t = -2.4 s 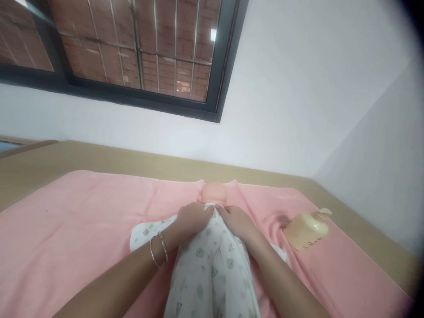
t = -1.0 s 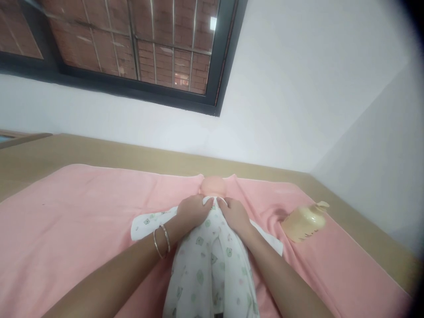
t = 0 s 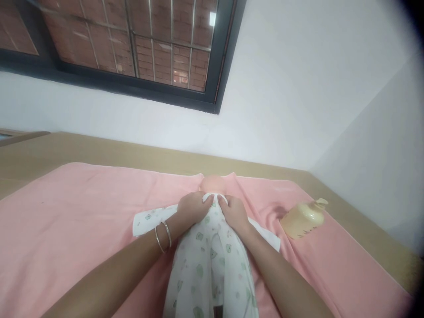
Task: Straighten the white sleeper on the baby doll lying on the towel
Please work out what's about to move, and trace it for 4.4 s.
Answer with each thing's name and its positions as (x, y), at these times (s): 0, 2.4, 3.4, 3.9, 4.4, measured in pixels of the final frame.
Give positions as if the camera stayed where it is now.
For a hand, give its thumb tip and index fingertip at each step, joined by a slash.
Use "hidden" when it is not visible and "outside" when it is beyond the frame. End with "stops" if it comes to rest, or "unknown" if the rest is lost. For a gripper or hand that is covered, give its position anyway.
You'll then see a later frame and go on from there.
white baby sleeper with green print: (212, 252) (209, 247) stops
right hand: (220, 195)/(225, 209) (219, 199)/(215, 206) (216, 200)/(222, 208) stops

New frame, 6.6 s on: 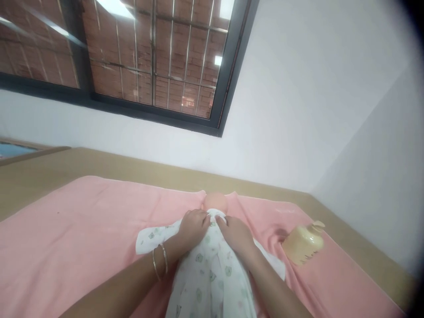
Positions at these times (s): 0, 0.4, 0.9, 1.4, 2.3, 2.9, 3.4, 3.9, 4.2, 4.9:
left hand: (208, 215)/(207, 226) (209, 216)/(209, 224) (211, 217)/(211, 220) (212, 215)/(210, 220) (211, 217)/(213, 217) (211, 218)/(213, 216) (211, 217)/(213, 217) (210, 217)/(208, 226) stops

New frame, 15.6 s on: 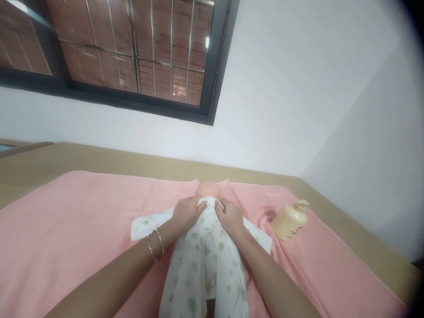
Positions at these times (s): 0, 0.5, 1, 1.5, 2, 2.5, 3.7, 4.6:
white baby sleeper with green print: (205, 251) (204, 251) (204, 253) (204, 250) (205, 253) (203, 248) (206, 242) (206, 241)
right hand: (217, 201)/(218, 208) (214, 202)/(216, 213) (214, 202)/(216, 213) stops

